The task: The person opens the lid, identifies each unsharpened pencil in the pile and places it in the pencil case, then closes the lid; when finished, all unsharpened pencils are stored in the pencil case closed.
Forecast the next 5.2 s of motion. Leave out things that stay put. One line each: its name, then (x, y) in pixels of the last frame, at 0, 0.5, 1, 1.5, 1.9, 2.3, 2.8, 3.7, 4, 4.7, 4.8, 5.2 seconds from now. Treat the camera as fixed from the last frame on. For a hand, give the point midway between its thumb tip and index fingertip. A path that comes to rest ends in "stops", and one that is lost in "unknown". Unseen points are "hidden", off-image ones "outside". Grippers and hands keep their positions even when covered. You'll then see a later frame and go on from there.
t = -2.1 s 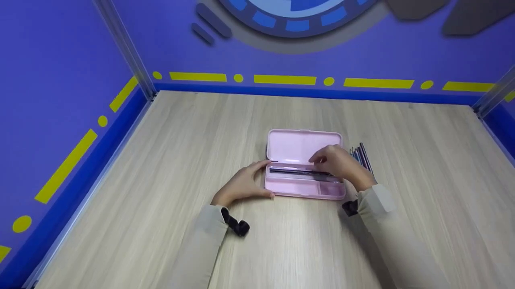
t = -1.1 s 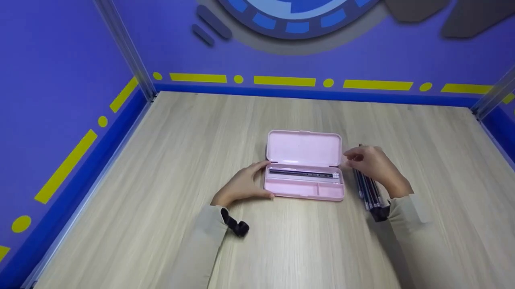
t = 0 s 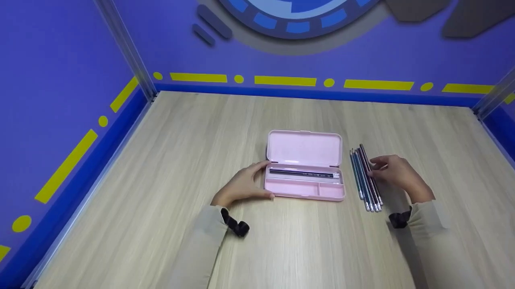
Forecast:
black unsharpened pencil: (372, 175) (373, 175) (378, 175) (379, 176) (376, 171) (370, 163) (358, 156) (323, 154) (312, 159) (303, 169) (302, 170) (303, 174)
right hand: (371, 170) (373, 175) (376, 175) (376, 175) (376, 172) (370, 164) (360, 157) (327, 160) (316, 163) (308, 173) (307, 175) (307, 177)

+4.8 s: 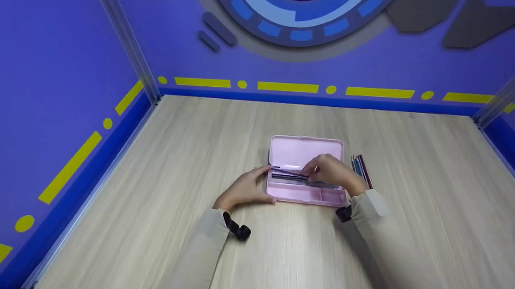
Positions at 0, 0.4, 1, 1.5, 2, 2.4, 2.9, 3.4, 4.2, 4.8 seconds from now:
red unsharpened pencil: (370, 183) (370, 183) (370, 183) (370, 183) (370, 183) (370, 183) (370, 183) (372, 185) (377, 185) (371, 172)
right hand: (309, 180) (308, 183) (309, 182) (318, 176) (338, 170) (353, 170) (366, 174) (371, 181) (374, 183) (371, 172)

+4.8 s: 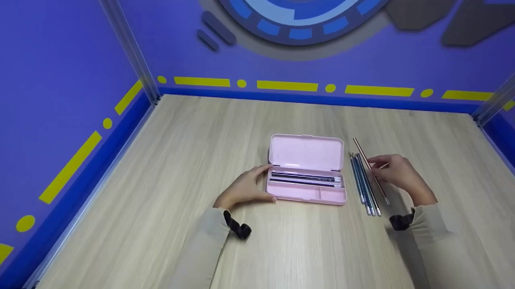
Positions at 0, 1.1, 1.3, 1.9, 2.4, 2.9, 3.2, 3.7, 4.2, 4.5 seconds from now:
red unsharpened pencil: (371, 170) (337, 162) (328, 163) (311, 168) (305, 173) (304, 179) stops
right hand: (371, 170) (338, 165) (330, 167) (313, 173) (307, 177) (304, 179) (307, 177) (322, 171) (346, 169) (356, 172)

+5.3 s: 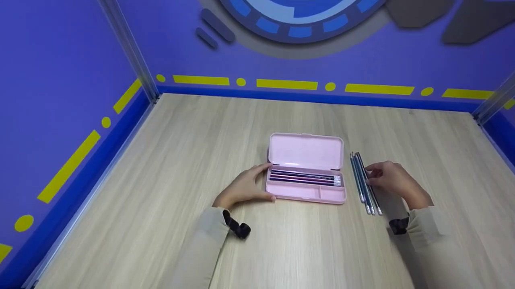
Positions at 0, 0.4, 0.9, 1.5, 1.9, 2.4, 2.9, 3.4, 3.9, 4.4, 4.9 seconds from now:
dark unsharpened pencil: (370, 183) (374, 181) (377, 180) (372, 180) (374, 180) (373, 169) (347, 157) (318, 163) (305, 172) stops
right hand: (367, 179) (373, 179) (374, 179) (370, 180) (373, 180) (373, 169) (350, 161) (322, 168) (310, 177) (308, 180) (311, 168)

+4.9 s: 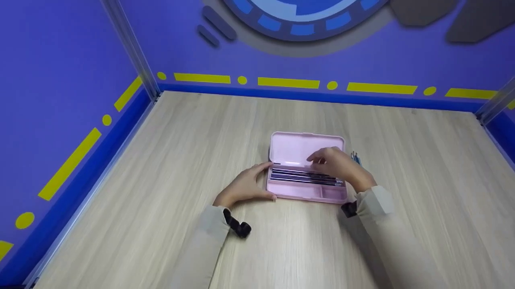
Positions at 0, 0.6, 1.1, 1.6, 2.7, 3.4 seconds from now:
pink pencil case: (307, 169) (307, 169) (307, 169) (307, 170) (306, 181) (305, 182)
right hand: (313, 167) (318, 138) (314, 140) (316, 144) (315, 182) (312, 192)

